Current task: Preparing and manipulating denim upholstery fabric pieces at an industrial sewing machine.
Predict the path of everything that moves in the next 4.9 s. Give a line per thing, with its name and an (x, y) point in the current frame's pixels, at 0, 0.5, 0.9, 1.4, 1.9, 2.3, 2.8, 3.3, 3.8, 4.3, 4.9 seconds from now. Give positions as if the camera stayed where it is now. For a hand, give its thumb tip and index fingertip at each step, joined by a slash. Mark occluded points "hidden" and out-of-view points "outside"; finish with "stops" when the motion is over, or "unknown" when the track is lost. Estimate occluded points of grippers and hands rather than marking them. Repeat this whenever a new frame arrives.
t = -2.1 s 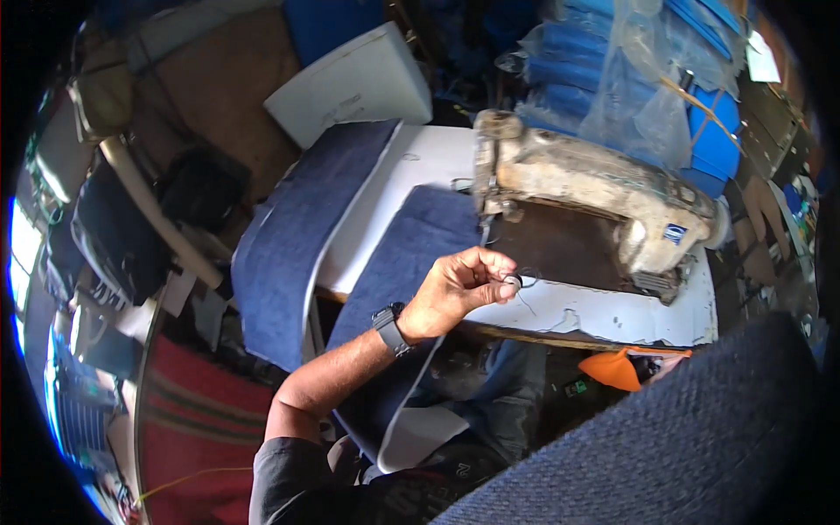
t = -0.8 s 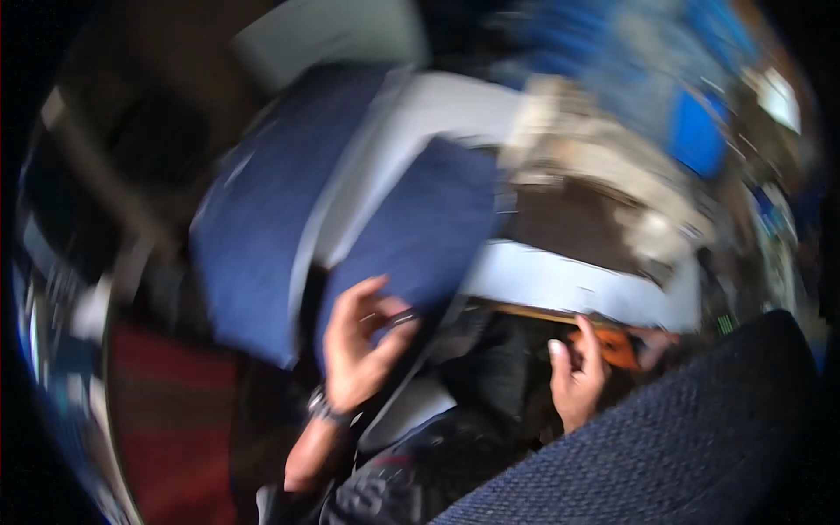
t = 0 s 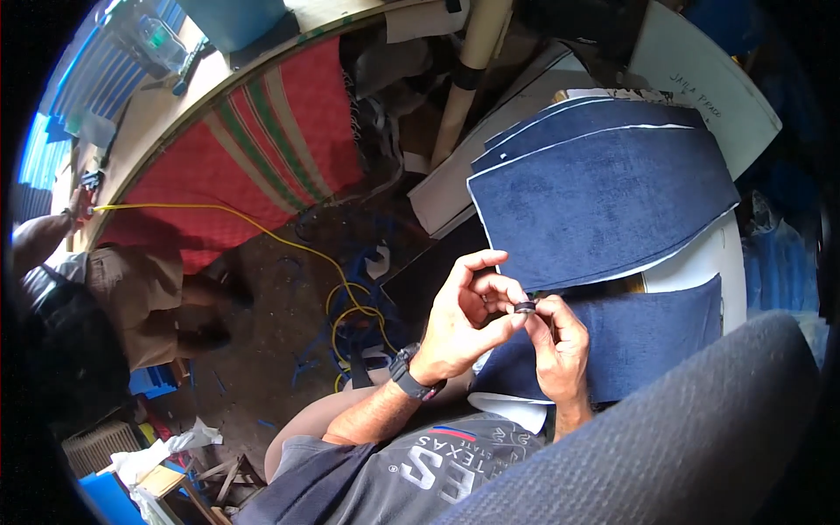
small metal bobbin with dark thread: (525, 307) (527, 305) (525, 303) (515, 302) (502, 280) (515, 304) (530, 336) (534, 329) (537, 328) (564, 335) (563, 321)
left hand: (521, 323)/(503, 254) (518, 320)/(502, 257) (518, 317)/(506, 269) (505, 304)/(508, 276) (487, 281)/(497, 271) (497, 300)/(509, 280) (524, 340)/(526, 302) (528, 342)/(524, 300) (531, 346)/(530, 303) (534, 325)/(531, 287) (544, 324)/(546, 324)
right hand: (528, 318)/(527, 316) (543, 306)/(540, 297) (544, 294)/(545, 306) (538, 306)/(535, 301) (531, 292)/(528, 294) (537, 288)/(538, 285) (585, 279)/(591, 273) (625, 328)/(635, 311) (555, 341)/(561, 316) (563, 338)/(564, 333) (567, 330)/(566, 322)

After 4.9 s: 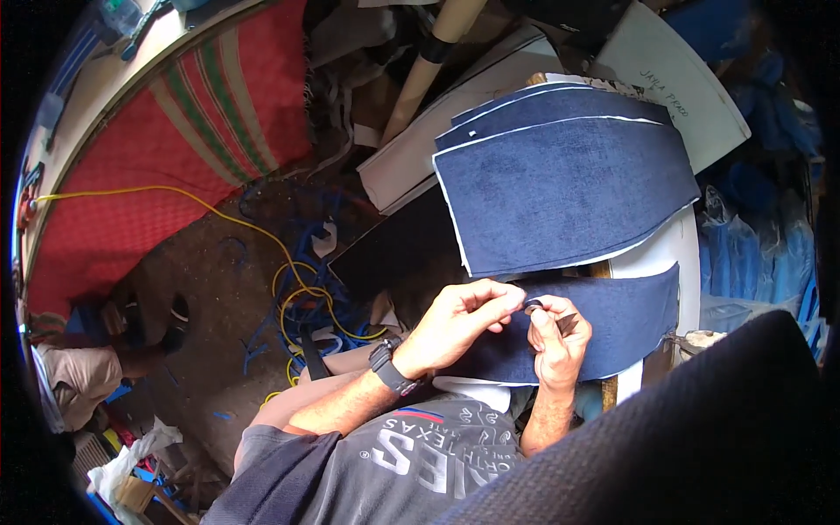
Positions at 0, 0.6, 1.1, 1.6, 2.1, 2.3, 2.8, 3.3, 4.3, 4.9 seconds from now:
small metal bobbin with dark thread: (533, 304) (531, 289) (511, 294) (510, 302) (509, 301) (512, 303) (509, 322) (473, 276) (441, 250) (465, 289)
metal thread snips: (564, 324) (547, 319) (545, 320) (557, 326) (564, 327) (567, 328) hidden hidden hidden (676, 336)
left hand: (518, 309)/(518, 309) (495, 289)/(488, 286) (505, 306)/(509, 292) (500, 301)/(509, 296) (501, 301)/(511, 290) (508, 312)/(508, 279) (508, 332)/(498, 276) (467, 289)/(462, 252) (428, 254)/(433, 229) (454, 293)/(465, 248)
right hand: (538, 314)/(536, 305) (538, 299)/(530, 289) (520, 302)/(514, 295) (523, 311)/(520, 312) (546, 308)/(544, 295) (526, 313)/(526, 300) (527, 314)/(528, 305) (575, 303)/(579, 297) (673, 331)/(689, 319) (496, 304)/(501, 295)

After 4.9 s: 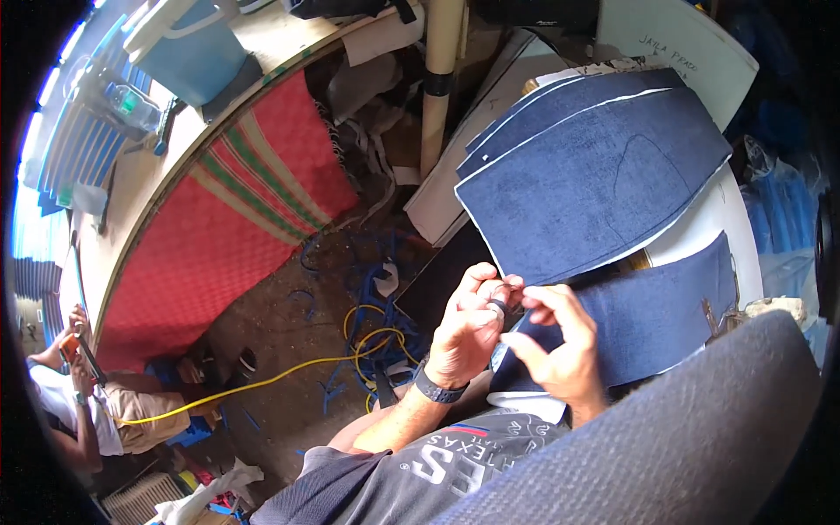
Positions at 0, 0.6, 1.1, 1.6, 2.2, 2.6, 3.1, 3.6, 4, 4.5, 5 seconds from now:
small metal bobbin with dark thread: (496, 308) (493, 294) (468, 278) (469, 272) (523, 319) (536, 315) (530, 312) (524, 310) (537, 329) stops
left hand: (485, 314)/(492, 270) (483, 300)/(484, 266) (466, 283)/(471, 264) (461, 277)/(465, 267) (529, 333)/(495, 289) (529, 327)/(514, 297) (527, 320)/(518, 294) (526, 324)/(499, 274) (534, 344)/(517, 282) (541, 346)/(527, 284) (540, 350)/(527, 286)
right hand: (531, 318)/(534, 309) (509, 318)/(511, 319) (630, 330)/(634, 335) (761, 362)/(757, 354) (545, 325)/(539, 309) (552, 316)/(549, 303) (602, 367)/(601, 369) (544, 324)/(546, 304) (549, 313)/(544, 298) (545, 332)/(538, 310) (550, 314)/(548, 310)

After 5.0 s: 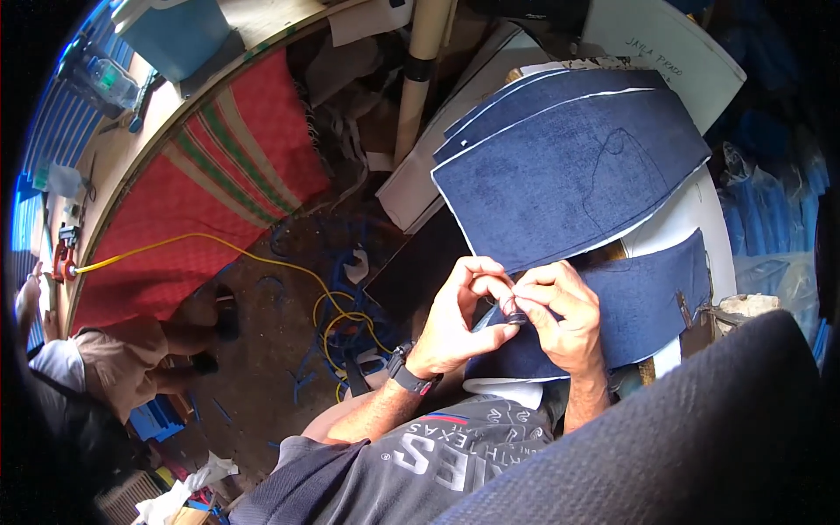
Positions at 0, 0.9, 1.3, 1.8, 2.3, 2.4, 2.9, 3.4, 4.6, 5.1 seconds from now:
small metal bobbin with dark thread: (516, 318) (517, 299) (545, 282) (522, 294) (516, 301) (514, 303) (480, 280) (470, 276) (459, 269) (449, 265)
left hand: (515, 333)/(502, 269) (512, 315)/(506, 291) (505, 304)/(507, 270) (509, 302)/(512, 271) (510, 317)/(515, 298) (508, 316)/(512, 303) (465, 280)/(484, 284) (458, 282)/(474, 280) (446, 276)/(460, 271) (440, 271)/(454, 264)
right hand: (525, 297)/(522, 293) (518, 312)/(516, 294) (559, 284)/(546, 276) (527, 302)/(522, 291) (531, 305)/(529, 292) (529, 306)/(528, 292) (548, 296)/(553, 283) (524, 309)/(522, 303) (531, 284)/(532, 272) (470, 303)/(471, 303)

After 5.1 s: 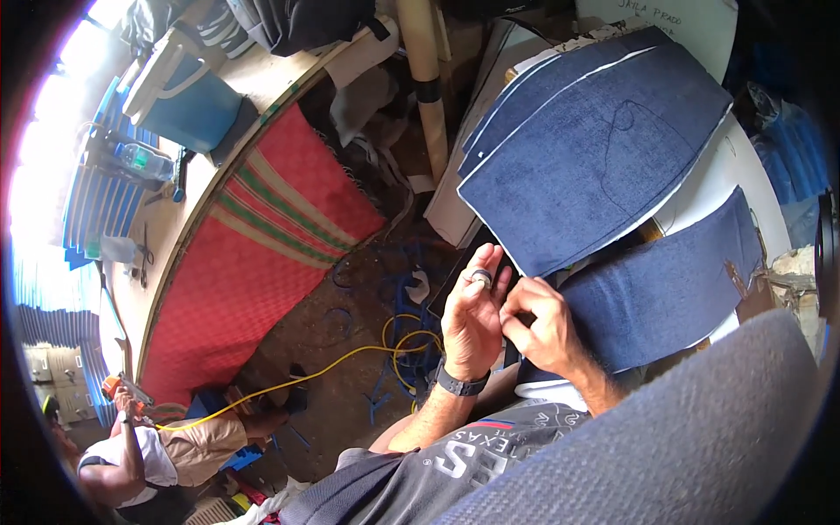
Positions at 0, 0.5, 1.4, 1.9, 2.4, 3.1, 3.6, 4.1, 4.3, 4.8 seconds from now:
small metal bobbin with dark thread: (482, 278) (477, 274) (485, 277) (517, 297) (528, 306) (506, 281) (500, 277) (499, 278) (511, 296) (548, 287)
left hand: (473, 286)/(486, 276) (465, 281)/(478, 276) (472, 286)/(487, 279) (512, 307)/(519, 300) (527, 318)/(526, 308) (491, 284)/(510, 286) (485, 282)/(506, 276) (487, 280)/(505, 275) (488, 278)/(506, 270) (531, 291)/(537, 274)
right hand: (511, 311)/(512, 311) (579, 305)/(571, 322) (553, 304)/(556, 296) (540, 296)/(540, 293) (563, 299)/(562, 290) (559, 261)/(560, 250) (527, 290)/(534, 280) (517, 301)/(521, 300) (526, 305)/(533, 304) (564, 288)/(572, 287)

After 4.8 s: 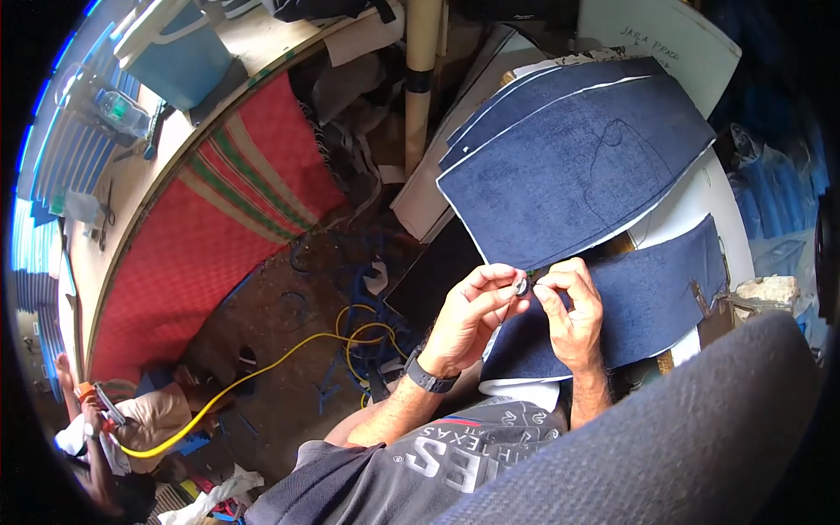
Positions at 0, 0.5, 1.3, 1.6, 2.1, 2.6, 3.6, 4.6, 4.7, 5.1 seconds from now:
small metal bobbin with dark thread: (522, 285) (529, 287) (525, 293) (521, 299) (514, 295) (620, 319) (525, 309) (534, 310) stops
left hand: (505, 288)/(512, 271) (508, 292)/(506, 270) (522, 309)/(505, 264) (522, 311)/(497, 257) (513, 308)/(499, 252) (528, 307)/(538, 285) (531, 319)/(532, 283) (542, 326)/(523, 287) (542, 324)/(524, 286) (538, 323)/(537, 305)
right hand: (538, 287)/(546, 287) (543, 288)/(544, 287) (550, 297)/(554, 291) (556, 301)/(552, 309) (642, 340)/(632, 354) (685, 350)/(669, 353) (657, 279)/(654, 271) (575, 295)/(575, 295) (562, 295)/(564, 298) (569, 294)/(572, 301)

